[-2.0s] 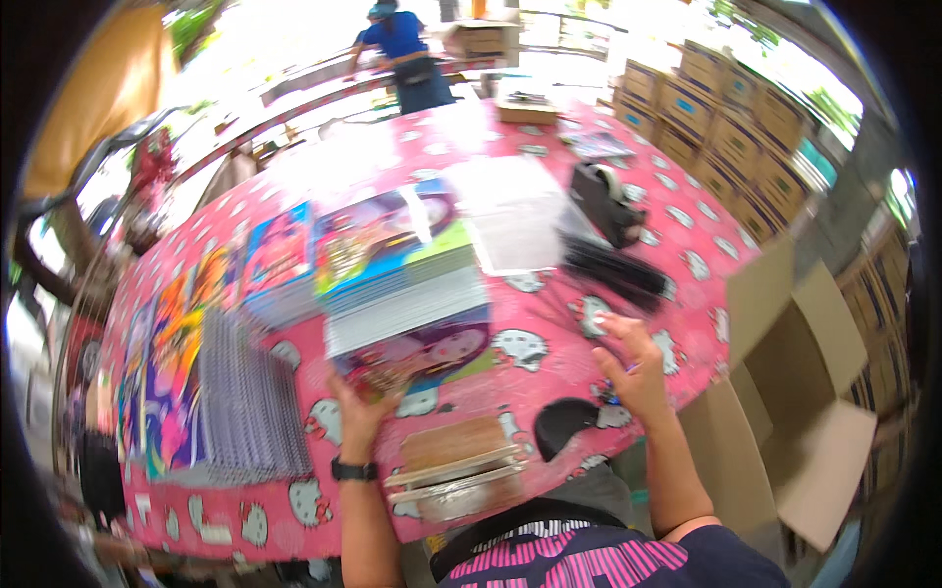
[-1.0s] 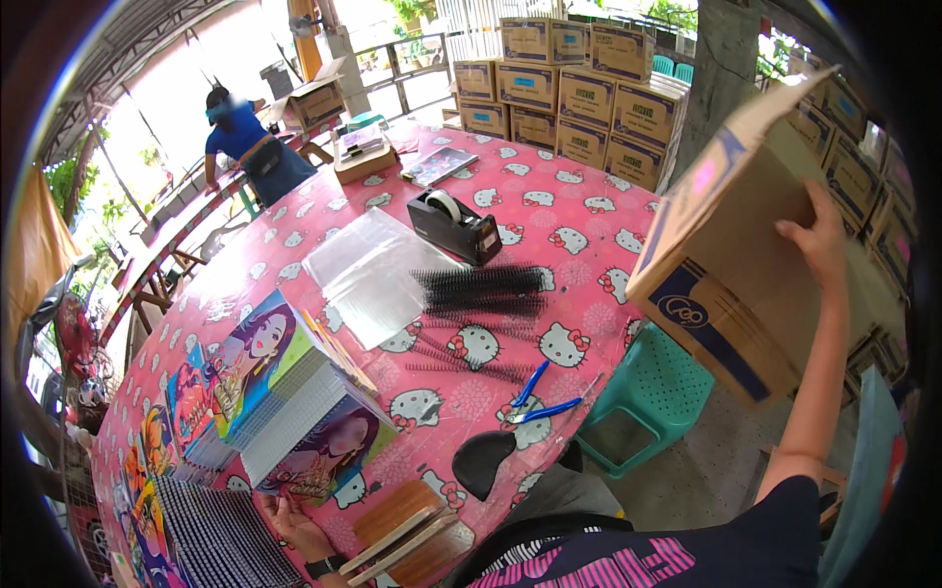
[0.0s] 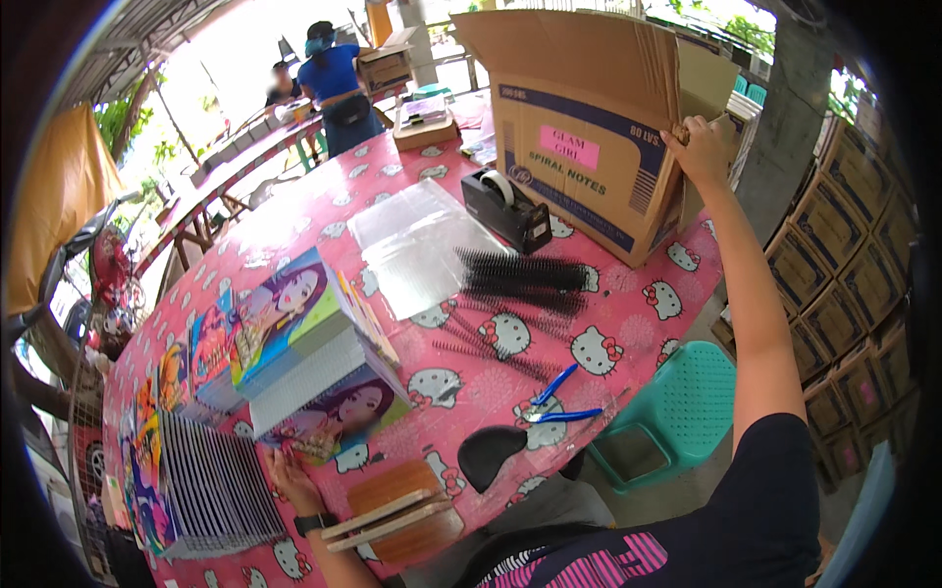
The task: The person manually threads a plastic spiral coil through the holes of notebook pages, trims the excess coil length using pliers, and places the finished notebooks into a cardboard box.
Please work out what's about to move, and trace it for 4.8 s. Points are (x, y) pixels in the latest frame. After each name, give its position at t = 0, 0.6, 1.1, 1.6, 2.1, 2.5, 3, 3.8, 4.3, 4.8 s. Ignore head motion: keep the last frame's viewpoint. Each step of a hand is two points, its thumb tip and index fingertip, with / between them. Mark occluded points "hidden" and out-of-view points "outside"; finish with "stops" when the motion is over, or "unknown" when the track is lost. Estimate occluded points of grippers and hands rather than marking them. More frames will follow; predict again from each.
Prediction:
open cardboard box with pink label: (596, 140) (562, 155) stops
notebook with girl illustration cover: (339, 416) (339, 416) (335, 410) (354, 468) (391, 486) (369, 516) (380, 509) (364, 506) stops
black spiral coil: hidden hidden hidden hidden hidden hidden (486, 333) (469, 473) (462, 494) (465, 501)
black rubber pad: (489, 454) (489, 454) (489, 454) (489, 454) (489, 454) (489, 454) (489, 454) (489, 454) (489, 454) (470, 428)
left hand: (274, 456)/(269, 443) (322, 546)/(286, 500) (300, 542)/(273, 499) (305, 519)/(270, 510) (340, 538)/(304, 514) (282, 536)/(281, 514) (278, 522)/(272, 496) (430, 507)/(411, 495) (424, 511)/(413, 500) (432, 508)/(421, 498)
right hand: (659, 133)/(682, 124) (437, 531)/(398, 461) (348, 371)/(330, 363) (424, 462)/(410, 433) (463, 486)/(444, 443) (405, 501)/(391, 487) (498, 327)/(492, 316) (462, 485)/(437, 471) (459, 491)/(426, 478) (478, 423)/(458, 397)

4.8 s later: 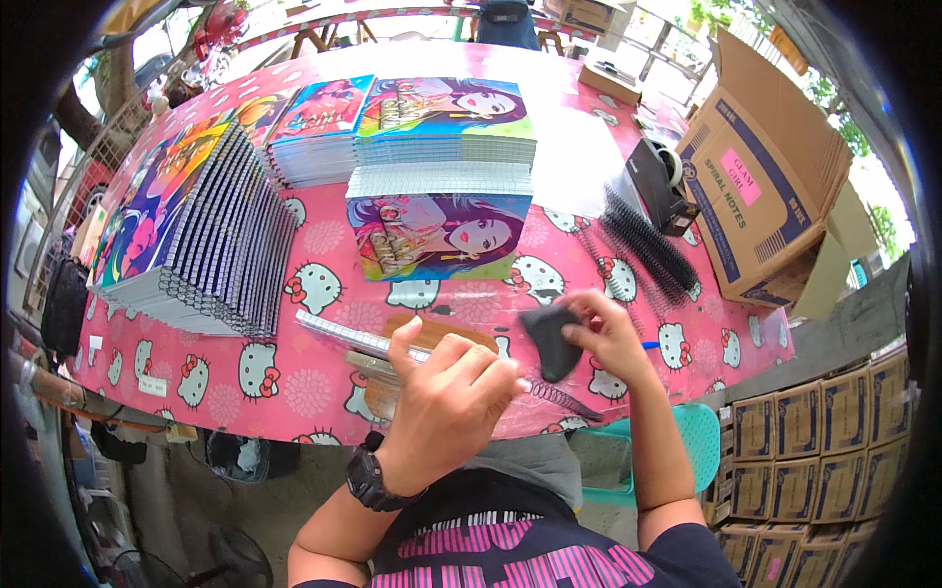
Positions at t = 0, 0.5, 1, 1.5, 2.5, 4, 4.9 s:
notebook with girl illustration cover: (412, 356) (415, 352) (413, 351) (415, 353) (421, 361) (450, 361) (504, 374)
black spiral coil: (562, 398) (569, 381) (568, 393) (568, 371) (555, 376) (484, 363) (518, 359)
black rubber pad: (552, 338) (541, 326) (556, 341) (540, 335) (500, 319) (428, 315) (523, 322)
left hand: (516, 389)/(515, 372) (519, 384)/(522, 363) (531, 381)/(521, 356) (489, 374)/(475, 356) (465, 376)/(436, 306) (377, 337)/(359, 299) (433, 348)/(422, 309)
right hand: (563, 338)/(561, 303) (537, 358)/(542, 316) (598, 338)/(544, 323) (576, 350)/(535, 337) (519, 341)/(493, 327) (436, 304)/(428, 299) (566, 320)/(556, 284)

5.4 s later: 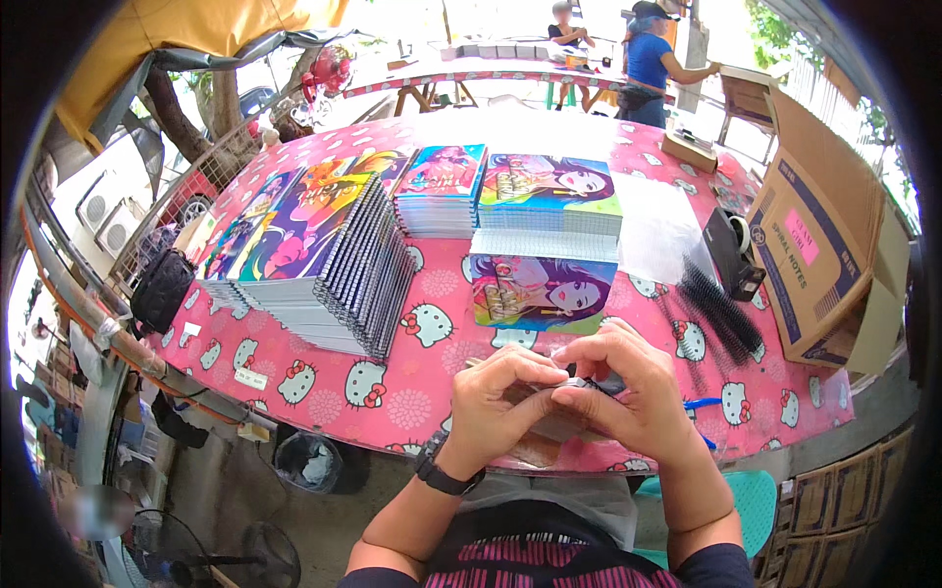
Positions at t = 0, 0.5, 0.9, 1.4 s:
notebook with girl illustration cover: (574, 407) (510, 343) (287, 229) (305, 229)
black spiral coil: (592, 385) (517, 308) (340, 210) (350, 226)
left hand: (562, 394)/(554, 372) (451, 320)/(418, 271) (238, 249)/(226, 243) (246, 263)/(246, 246)
right hand: (563, 397)/(565, 352) (643, 307)/(678, 239) (619, 280)/(619, 263) (590, 273)/(586, 255)

